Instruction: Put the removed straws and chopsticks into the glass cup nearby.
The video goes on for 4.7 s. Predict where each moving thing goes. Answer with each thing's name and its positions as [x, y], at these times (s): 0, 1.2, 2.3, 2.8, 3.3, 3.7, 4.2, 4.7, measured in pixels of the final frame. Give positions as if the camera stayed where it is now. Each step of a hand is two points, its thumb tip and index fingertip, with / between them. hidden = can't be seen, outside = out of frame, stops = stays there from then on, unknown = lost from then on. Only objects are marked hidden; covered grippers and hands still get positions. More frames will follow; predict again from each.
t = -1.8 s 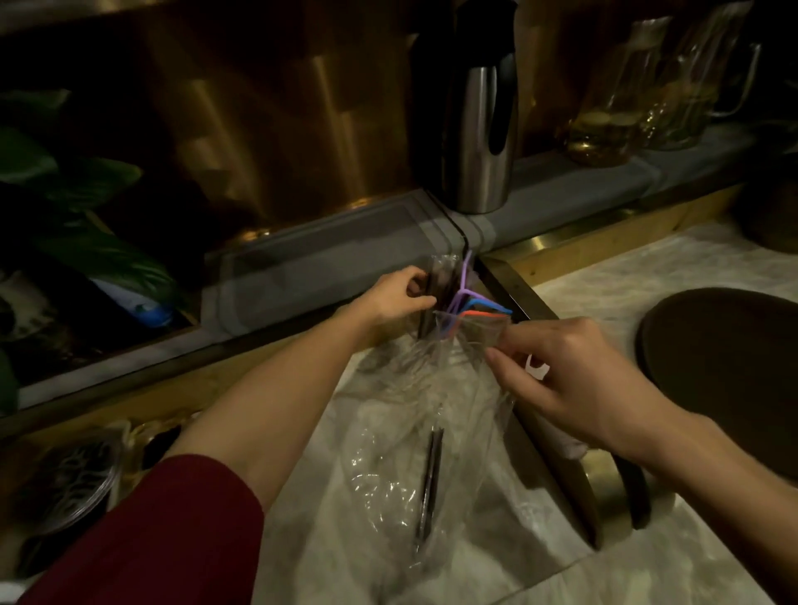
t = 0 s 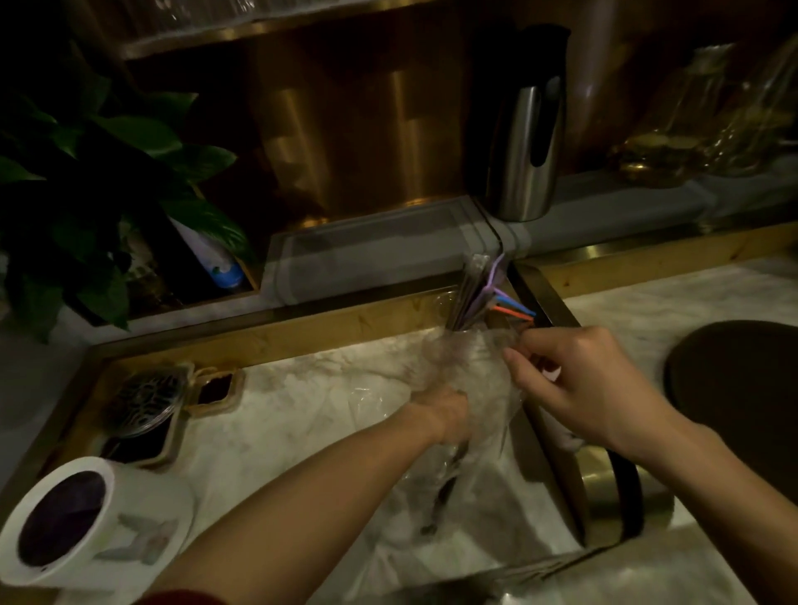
clear plastic package: [439, 443] [468, 445] [427, 416] [424, 425] [427, 429] [424, 429] [417, 434] [391, 432]
small bunch of dark wrapped straws: [448, 484] [462, 457] [395, 313] [387, 131] [434, 261] [446, 289] stops
left hand: [472, 419]/[461, 411] [477, 407]/[470, 408] [414, 276]/[422, 305] [384, 88]/[404, 104] [431, 230]/[439, 232] [450, 266]/[451, 271] [435, 270]/[422, 259] [354, 240]/[357, 243]
right hand: [502, 352]/[512, 377] [502, 338]/[514, 367] [482, 314]/[510, 346] [458, 317]/[471, 345] [467, 325]/[487, 353] [469, 318]/[488, 350] [436, 320]/[455, 347] [350, 325]/[375, 349]

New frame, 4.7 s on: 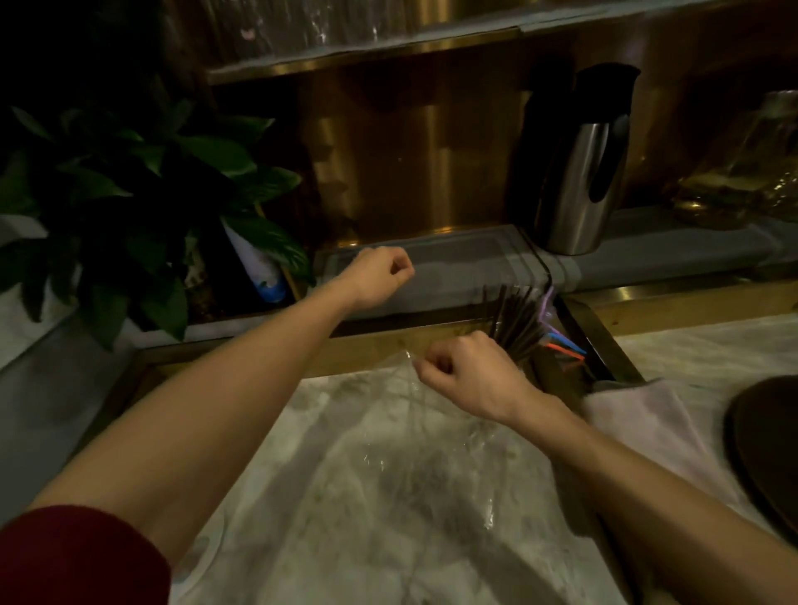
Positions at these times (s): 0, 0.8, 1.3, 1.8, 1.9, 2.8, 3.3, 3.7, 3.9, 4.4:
clear plastic package: [434, 468] [405, 478] [432, 458] stops
bundle of dark and colorful straws: [521, 328] [521, 328] [521, 328] [515, 326] [515, 325] [496, 337] stops
left hand: [411, 268]/[412, 270] [445, 318]/[439, 318] [500, 329]/[486, 296] [536, 314]/[525, 297] [538, 314]/[530, 303] [507, 301]/[514, 313] [510, 297]/[512, 316] [510, 301]/[510, 317] [506, 302]/[507, 318] [504, 307]/[503, 313]
right hand: [411, 357]/[435, 384] [469, 361]/[488, 364] [521, 347]/[532, 353] [520, 326]/[535, 325] [518, 325]/[533, 322] [479, 332]/[492, 317] [481, 330]/[484, 320] [485, 327]/[490, 317] [483, 329]/[488, 314] [486, 336]/[488, 322]

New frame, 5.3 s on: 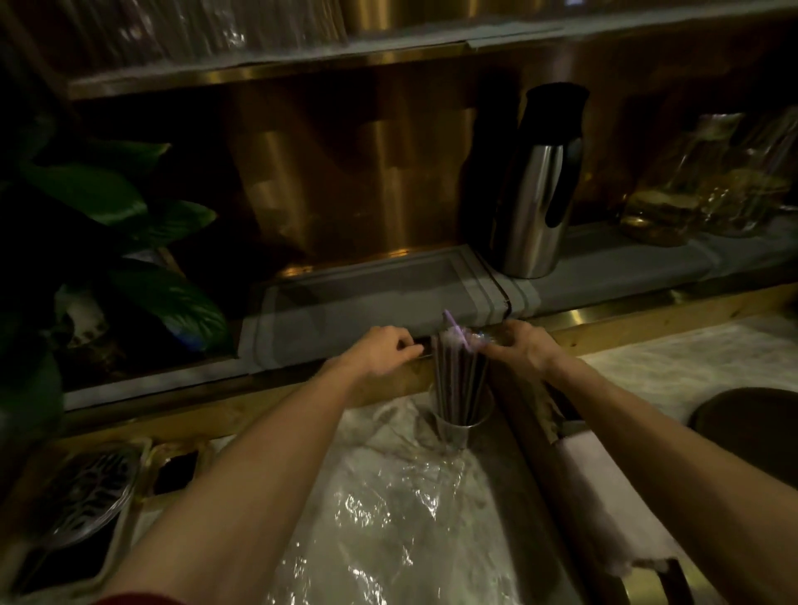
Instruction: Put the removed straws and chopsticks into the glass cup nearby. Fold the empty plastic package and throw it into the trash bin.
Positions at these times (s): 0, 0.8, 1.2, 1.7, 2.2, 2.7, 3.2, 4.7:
clear plastic package: [380, 530] [380, 530] [341, 538] [322, 515] [347, 473] [416, 380] [457, 296] [483, 59]
left hand: [421, 346]/[415, 350] [262, 510]/[228, 492] [228, 572]/outside [212, 559]/[203, 562] [217, 475]/[211, 421] [303, 331]/[280, 349] [302, 46]/[269, 80] [346, 290]/[363, 298]
right hand: [472, 342]/[486, 333] [371, 457]/[373, 433] [362, 454]/[382, 439] [377, 462]/[372, 449] [433, 419]/[426, 407] [534, 349]/[536, 340] [599, 258]/[603, 253] outside/[608, 0]

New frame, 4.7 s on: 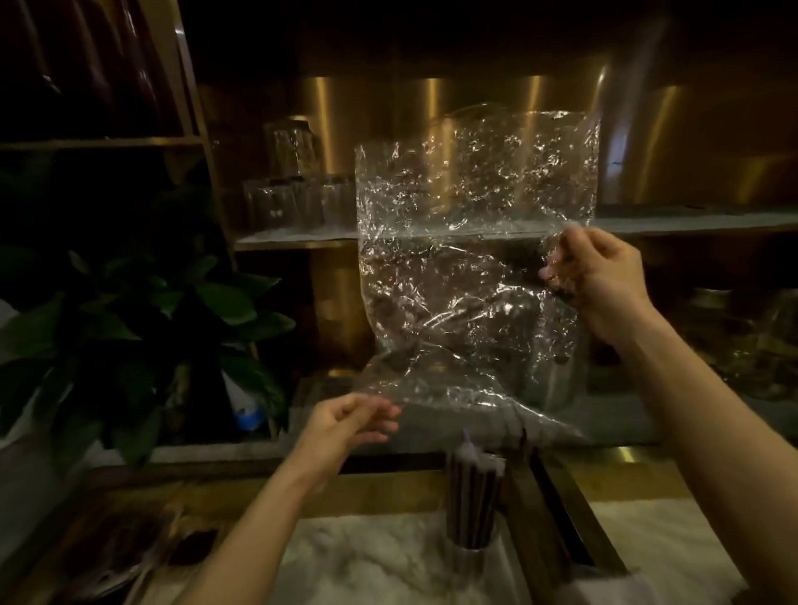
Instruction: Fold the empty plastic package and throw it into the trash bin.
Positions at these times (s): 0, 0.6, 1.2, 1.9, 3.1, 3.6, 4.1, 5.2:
clear plastic package: [471, 268] [479, 280] [456, 286] [446, 290] [457, 379] [461, 378] [431, 373] [393, 305]
left hand: [376, 393]/[388, 401] [378, 395]/[382, 398] [373, 399]/[374, 380] [357, 314]/[375, 298] [333, 293]/[346, 284] [318, 294]/[342, 303] [350, 295]/[336, 252] [366, 282]/[269, 198]
right hand: [568, 224]/[555, 237] [573, 222]/[560, 237] [558, 234]/[543, 253] [546, 298]/[530, 295] [563, 283]/[549, 278] [563, 280]/[562, 279] [534, 293]/[531, 269] [448, 287]/[441, 281]

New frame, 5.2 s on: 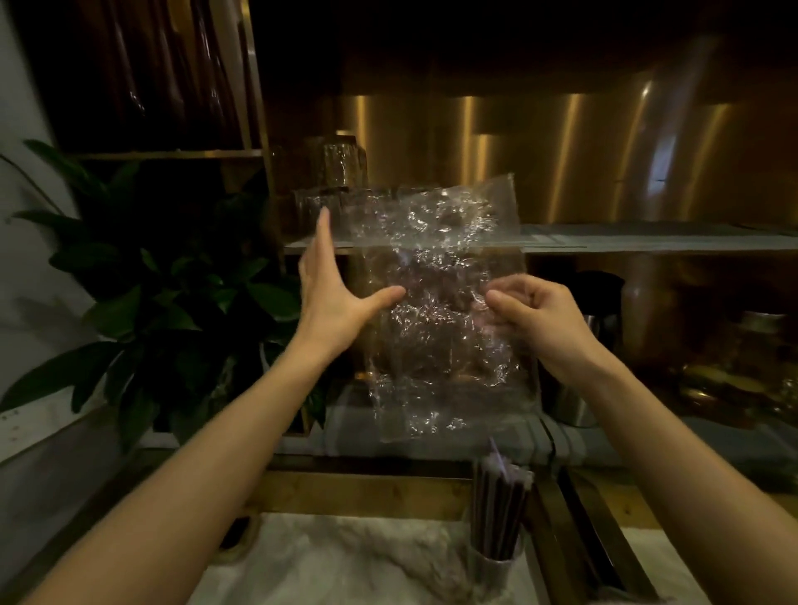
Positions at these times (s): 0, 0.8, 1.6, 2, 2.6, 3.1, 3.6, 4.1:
clear plastic package: [436, 309] [447, 359] [436, 402] [437, 412] [445, 333] [434, 344] [445, 379] [446, 396]
left hand: [409, 288]/[324, 208] [404, 352]/[420, 330] [383, 361]/[386, 364] [398, 352]/[405, 360] [416, 320]/[341, 279] [416, 349]/[424, 337] [401, 356]/[422, 345] [399, 354]/[409, 379]
right hand: [487, 296]/[480, 290] [516, 356]/[499, 341] [531, 339]/[518, 343] [448, 359]/[442, 365] [473, 313]/[478, 328] [473, 335]/[475, 336] [484, 343]/[476, 337] [500, 356]/[489, 369]

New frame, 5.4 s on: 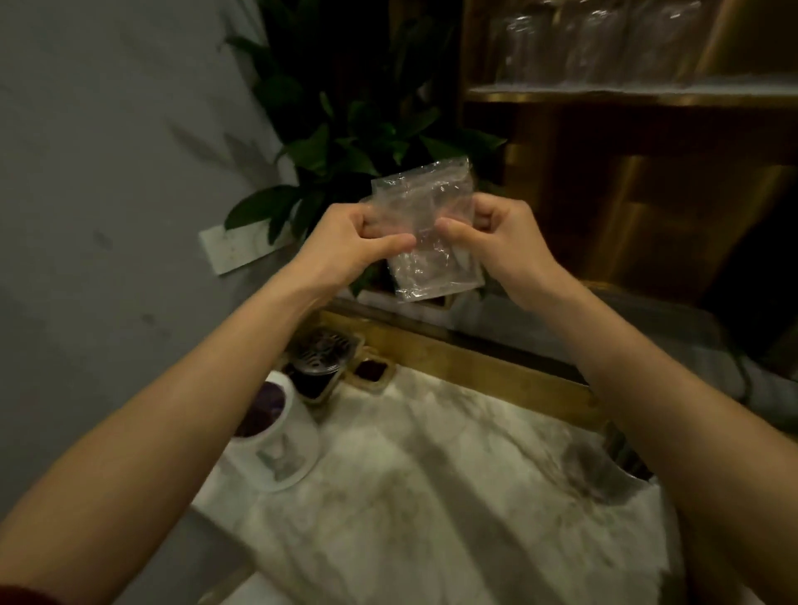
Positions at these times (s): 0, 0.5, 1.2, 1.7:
clear plastic package: [428, 231] [238, 305] [247, 388] [257, 397]
left hand: [415, 243]/[417, 222] [224, 313]/[220, 314] [235, 395]/[230, 393] [240, 393]/[238, 383]
right hand: [438, 225]/[433, 222] [256, 300]/[250, 298] [265, 379]/[271, 378] [272, 394]/[271, 381]

